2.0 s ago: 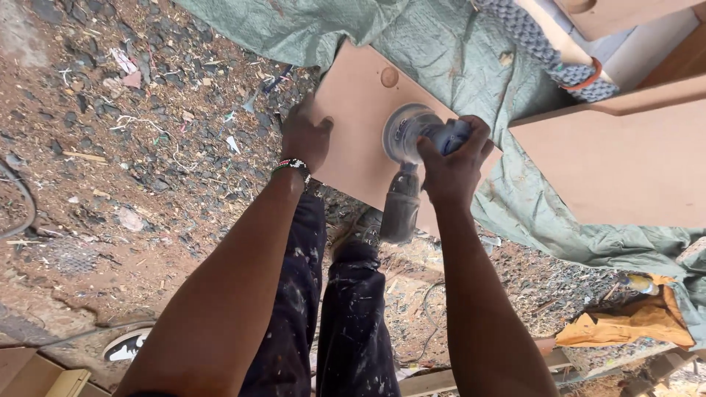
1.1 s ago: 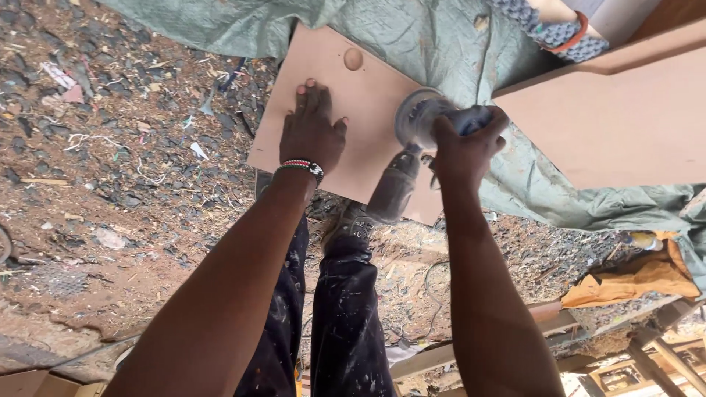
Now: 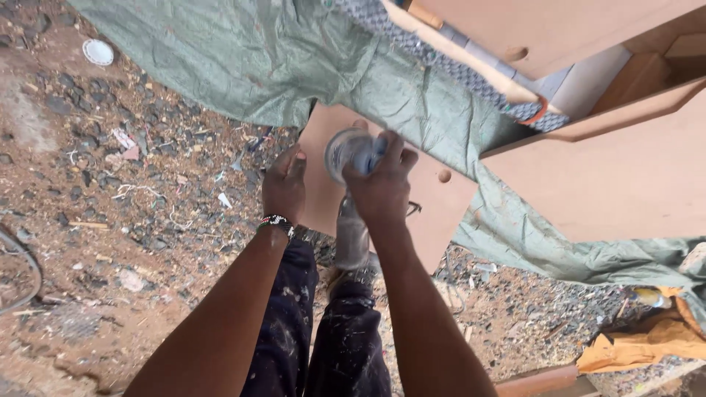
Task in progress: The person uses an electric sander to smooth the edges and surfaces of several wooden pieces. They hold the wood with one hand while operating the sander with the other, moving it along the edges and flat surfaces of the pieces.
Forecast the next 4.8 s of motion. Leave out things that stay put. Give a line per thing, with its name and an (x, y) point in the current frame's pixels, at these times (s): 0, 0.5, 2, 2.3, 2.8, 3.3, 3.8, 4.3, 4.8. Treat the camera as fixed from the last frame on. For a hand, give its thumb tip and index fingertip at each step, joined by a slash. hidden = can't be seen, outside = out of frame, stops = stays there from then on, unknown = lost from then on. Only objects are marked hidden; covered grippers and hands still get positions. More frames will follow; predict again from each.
blue and grey electric orbital sander: (357, 161) (408, 181) outside (541, 41) (643, 38) (565, 46) (508, 52) (525, 15) (492, 4)
small MDF door panel with two hinge holes: (381, 187) (361, 186) (362, 207) stops
MDF door panel with hinge holes and pencil lines: (552, 24) (552, 24) outside outside outside outside outside outside outside
left hand: (302, 159)/(299, 151) (321, 111)/(321, 106) outside outside outside outside outside outside outside
right hand: (350, 169)/(382, 137) (398, 187)/(434, 163) (425, 89)/(402, 39) (506, 118)/(516, 66) (581, 139)/(631, 49) (534, 139)/(554, 74) (503, 136)/(492, 79) (504, 108)/(514, 36) (472, 95)/(464, 41)

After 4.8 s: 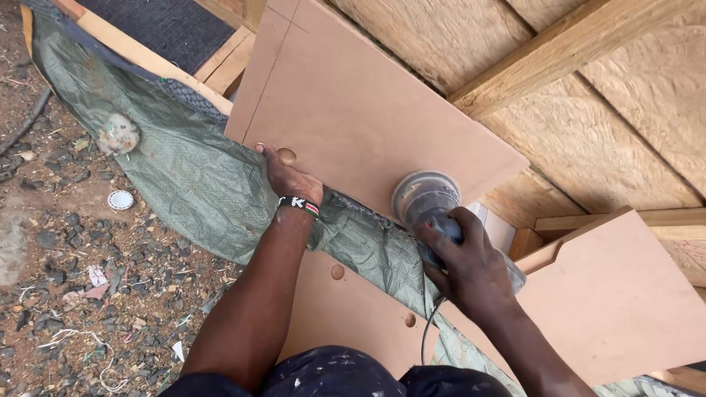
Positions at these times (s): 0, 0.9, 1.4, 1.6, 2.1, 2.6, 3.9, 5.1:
blue and grey electric orbital sander: (432, 214) (432, 241) (415, 332) (412, 362) (442, 386) (552, 368) outside outside
small MDF door panel with two hinge holes: (347, 320) (347, 320) (343, 304) (339, 304) (348, 251) (368, 160) (503, 191) (503, 191)
MDF door panel with hinge holes and pencil lines: (359, 116) (386, 127) (410, 110) stops
left hand: (257, 145)/(279, 148) (325, 129)/(330, 133) (322, 325)/(291, 356) (318, 329)/(308, 334) (346, 273)/(354, 279) (356, 153)/(357, 155) outside (470, 295)/(489, 238)
right hand: (428, 261)/(419, 230) (429, 284)/(435, 229) (412, 361)/(438, 297) (410, 395)/(439, 325) outside/(473, 332) outside/(597, 328) outside outside

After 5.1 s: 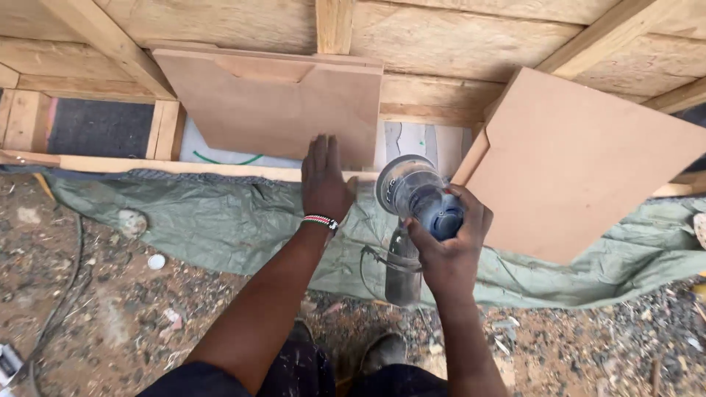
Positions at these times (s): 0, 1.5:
blue and grey electric orbital sander: (419, 203) (363, 167)
small MDF door panel with two hinge holes: (278, 108) (241, 137)
left hand: (354, 181)/(332, 138) (332, 87)/(331, 97)
right hand: (407, 217)/(452, 185) (363, 189)/(396, 168)

